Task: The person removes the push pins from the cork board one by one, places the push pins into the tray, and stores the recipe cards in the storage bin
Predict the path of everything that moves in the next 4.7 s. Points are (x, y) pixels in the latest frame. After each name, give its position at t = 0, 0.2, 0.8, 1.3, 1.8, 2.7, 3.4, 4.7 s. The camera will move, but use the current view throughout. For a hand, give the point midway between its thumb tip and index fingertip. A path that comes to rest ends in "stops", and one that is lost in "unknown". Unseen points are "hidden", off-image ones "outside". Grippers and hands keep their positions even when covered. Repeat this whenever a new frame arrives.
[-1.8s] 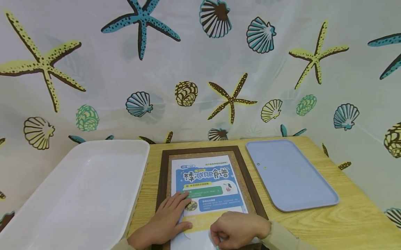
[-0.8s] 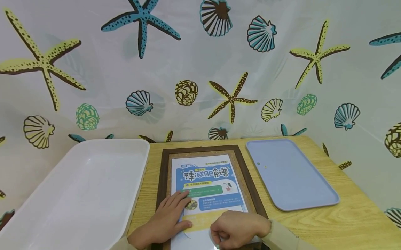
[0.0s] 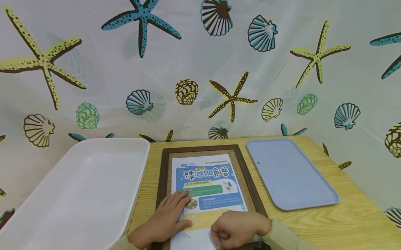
green push pin: hidden hidden hidden hidden hidden (228, 188) (248, 170) (268, 166)
right hand: (208, 232) (207, 233) (207, 230) (208, 225) (208, 213) (217, 185) (235, 167) (254, 160)

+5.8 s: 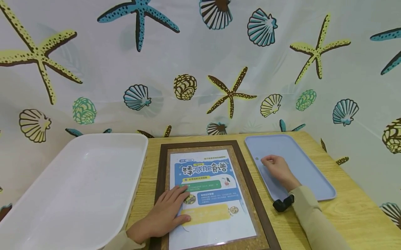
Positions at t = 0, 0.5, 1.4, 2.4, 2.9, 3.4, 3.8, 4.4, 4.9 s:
laminated recipe card: (206, 193) (206, 193) (206, 193) (206, 193) (206, 192) (207, 192) (207, 191) (207, 189) (206, 181)
right hand: (246, 157) (243, 157) (238, 158) (223, 170) (224, 171) (225, 169) (224, 175) (222, 173) (225, 170)

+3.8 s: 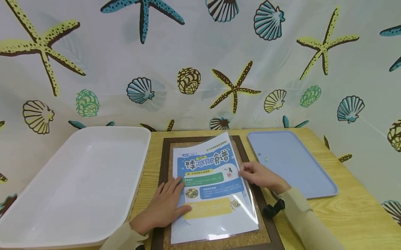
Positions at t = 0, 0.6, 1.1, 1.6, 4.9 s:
laminated recipe card: (209, 186) (209, 184) (209, 176) (208, 175) (98, 182)
right hand: (227, 170) (224, 168) (227, 166) (226, 163) (137, 160)

